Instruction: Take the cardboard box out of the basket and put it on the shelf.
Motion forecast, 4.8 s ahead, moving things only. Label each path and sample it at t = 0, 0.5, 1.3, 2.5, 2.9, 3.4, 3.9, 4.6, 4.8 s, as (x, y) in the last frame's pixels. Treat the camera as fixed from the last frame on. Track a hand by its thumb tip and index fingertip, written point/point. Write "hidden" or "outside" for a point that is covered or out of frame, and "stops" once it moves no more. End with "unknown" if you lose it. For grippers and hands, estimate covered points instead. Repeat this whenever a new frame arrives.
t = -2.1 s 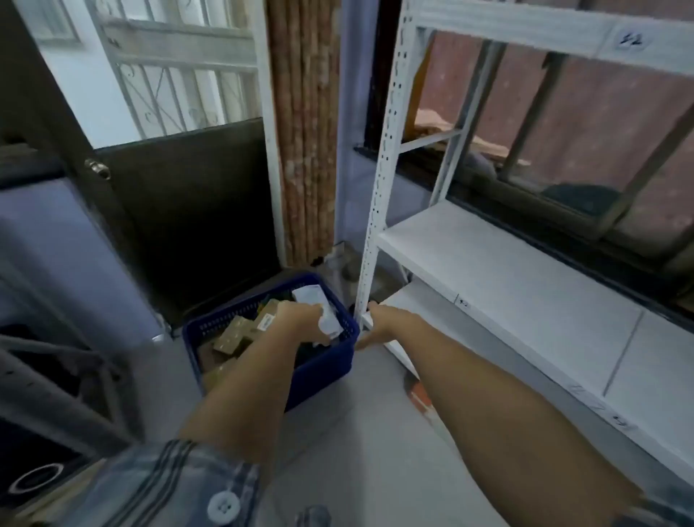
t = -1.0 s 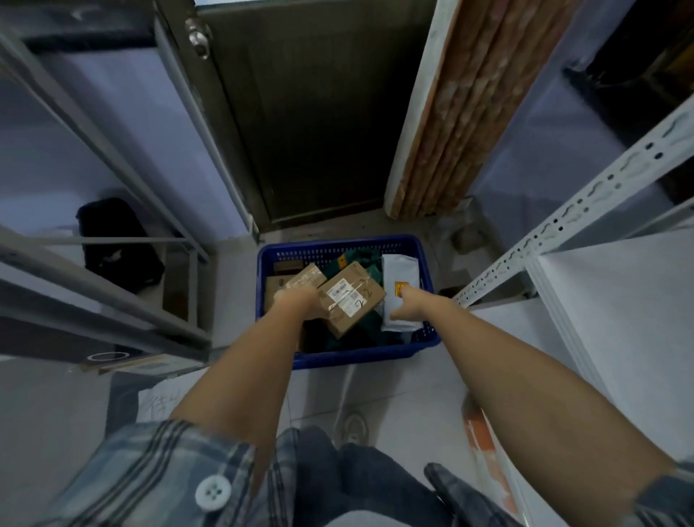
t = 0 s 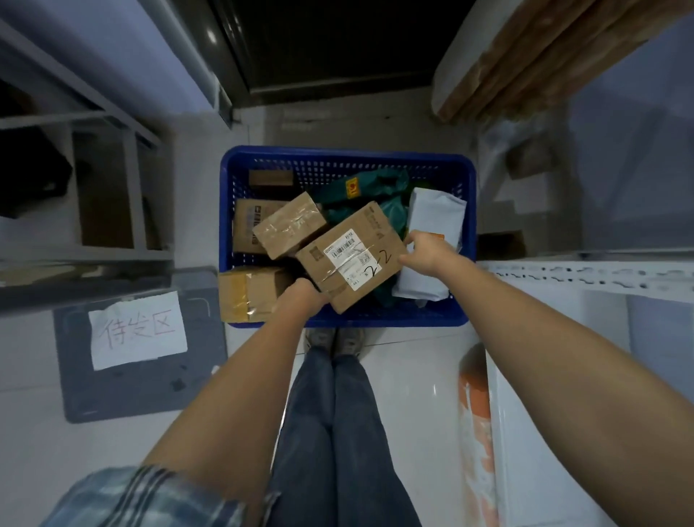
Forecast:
flat cardboard box marked 2-2: (352, 256) (351, 256) (361, 277) outside hidden hidden hidden hidden hidden
left hand: (333, 293)/(315, 301) (333, 274)/(316, 282) (331, 267)/(305, 261) outside/(610, 347) unknown
right hand: (399, 254)/(407, 245) (382, 239)/(393, 233) (403, 283)/(423, 286) outside unknown

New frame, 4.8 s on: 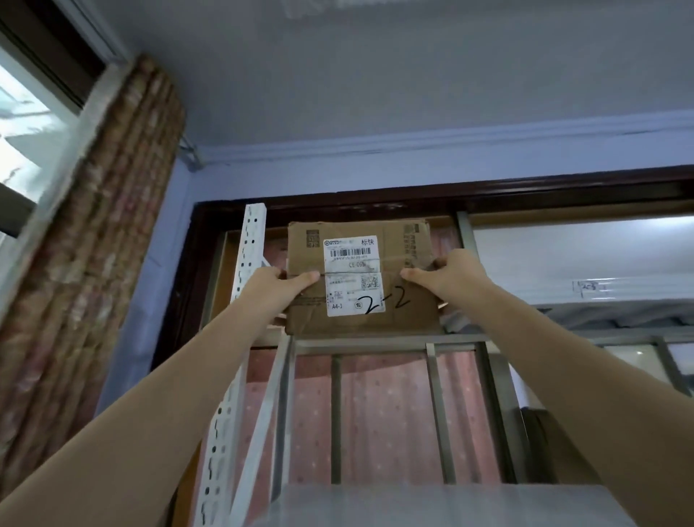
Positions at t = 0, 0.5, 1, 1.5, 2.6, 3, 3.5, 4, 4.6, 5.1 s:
flat cardboard box marked 2-2: (361, 277) (366, 244) (355, 249) (343, 256) (339, 274) (352, 277) hidden hidden hidden hidden
left hand: (320, 270)/(307, 280) (330, 232)/(320, 248) (325, 236)/(316, 248) (318, 243)/(314, 247) (316, 253)/(301, 252) (287, 298)/(272, 281) outside/(89, 516) unknown
right hand: (398, 270)/(417, 273) (397, 233)/(413, 236) (382, 237)/(395, 238) (368, 245)/(381, 242) (361, 258)/(366, 247) (299, 303)/(301, 286) outside unknown

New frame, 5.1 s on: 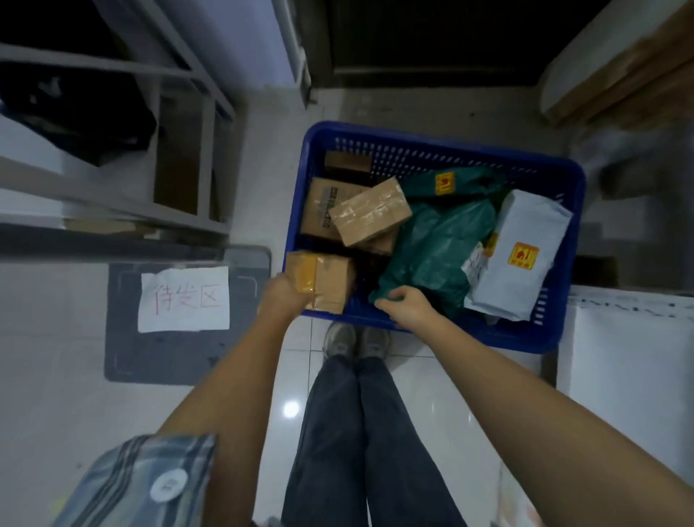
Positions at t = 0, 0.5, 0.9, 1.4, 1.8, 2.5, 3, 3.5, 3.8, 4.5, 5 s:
long cardboard box with yellow tape marked 4-4: (320, 281) (322, 285) (336, 285) (362, 302) (382, 338) (457, 324) (533, 319) (609, 408) outside outside outside
left hand: (317, 295)/(297, 288) (321, 283)/(296, 276) (333, 293)/(306, 281) (351, 318)/(317, 296) (386, 410)/(359, 298) (370, 348)/(341, 279) (463, 225)/(384, 207) outside/(622, 96) outside outside outside
right hand: (374, 302)/(389, 299) (341, 283)/(354, 276) (346, 291)/(367, 282) (349, 330)/(390, 319) (411, 318)/(427, 315) (592, 332)/(592, 314) (629, 381)/(611, 342) (684, 500)/(604, 420) outside outside outside

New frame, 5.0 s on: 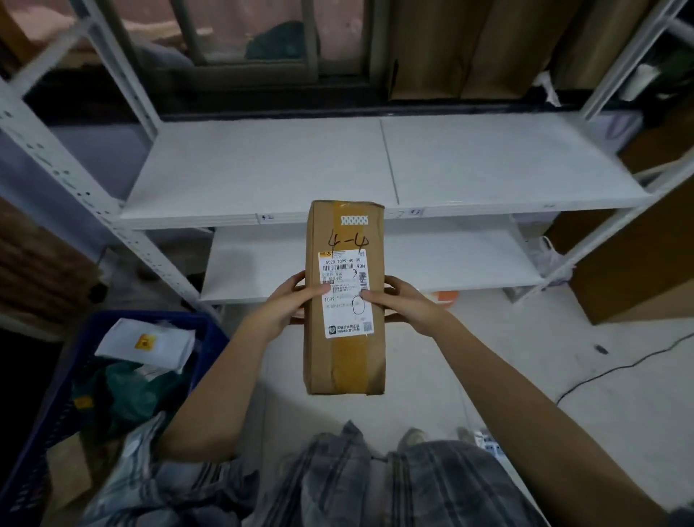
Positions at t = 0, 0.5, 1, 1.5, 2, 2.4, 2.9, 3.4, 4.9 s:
long cardboard box with yellow tape marked 4-4: (345, 297) (487, 257) (534, 191) (554, 147) (519, 117) (512, 107) (508, 111) (504, 112) hidden
left hand: (331, 286)/(317, 271) (485, 243)/(459, 233) (534, 173)/(515, 166) (556, 128)/(540, 125) (531, 106)/(504, 95) (527, 113)/(493, 95) (511, 133)/(495, 111) (496, 154)/(469, 143) (373, 340)/(346, 355)
right hand: (359, 294)/(367, 279) (516, 251)/(513, 241) (568, 182)/(564, 179) (582, 134)/(578, 136) (545, 114)/(538, 103) (536, 123)/(531, 100) (532, 135)/(532, 107) (532, 178)/(531, 178) (381, 295)/(349, 284)

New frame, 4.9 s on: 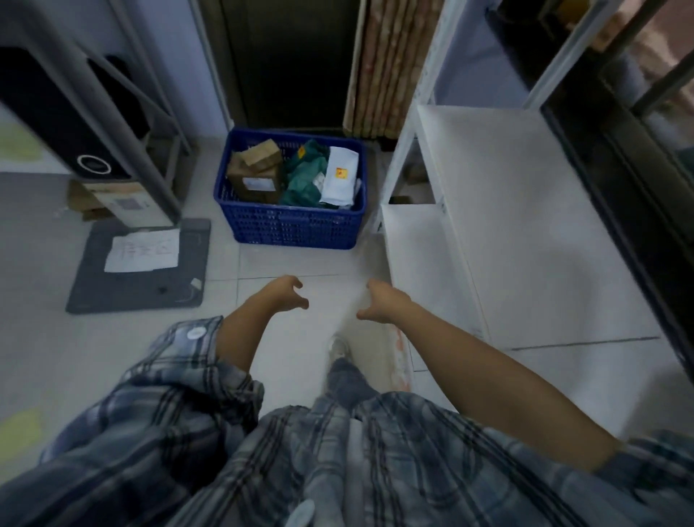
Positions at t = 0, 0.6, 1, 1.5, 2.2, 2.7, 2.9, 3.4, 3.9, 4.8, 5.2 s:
small cardboard box with red and yellow sticker: (260, 154) (260, 154) (260, 154) (260, 154) (260, 154) (260, 154) (262, 154) (262, 157) (267, 134) (319, 74) (340, 80)
left hand: (308, 306)/(298, 285) (261, 216)/(250, 208) (246, 204)/(235, 201) (240, 137)/(234, 139) (226, 114)/(221, 117) (245, 145)/(237, 147) (251, 152)/(247, 154) (256, 145)/(244, 146) (257, 120)/(249, 125) (297, 59)/(299, 69) (321, 38)/(332, 34)
right hand: (355, 314)/(370, 285) (323, 202)/(331, 188) (313, 187)/(322, 179) (292, 140)/(305, 138) (279, 123)/(293, 127) (277, 141)/(288, 145) (275, 145)/(286, 146) (269, 151)/(278, 152) (284, 121)/(290, 120) (308, 65)/(312, 70) (343, 67)/(357, 78)

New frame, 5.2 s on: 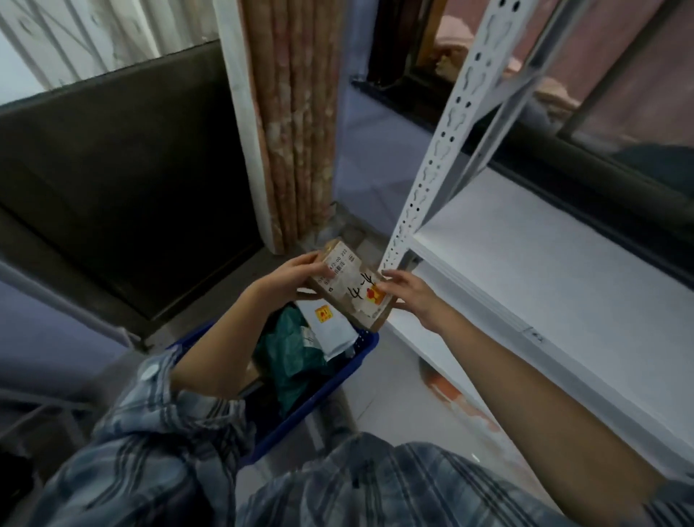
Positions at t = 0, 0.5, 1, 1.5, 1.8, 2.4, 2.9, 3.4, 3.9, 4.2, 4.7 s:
small cardboard box with red and yellow sticker: (354, 285) (456, 355) outside outside outside outside outside outside outside outside outside
left hand: (335, 276)/(339, 260) (452, 366)/(439, 342) outside/(665, 494) outside outside outside outside outside outside outside outside
right hand: (375, 285)/(379, 276) (465, 388)/(462, 383) outside outside outside outside outside outside outside outside outside

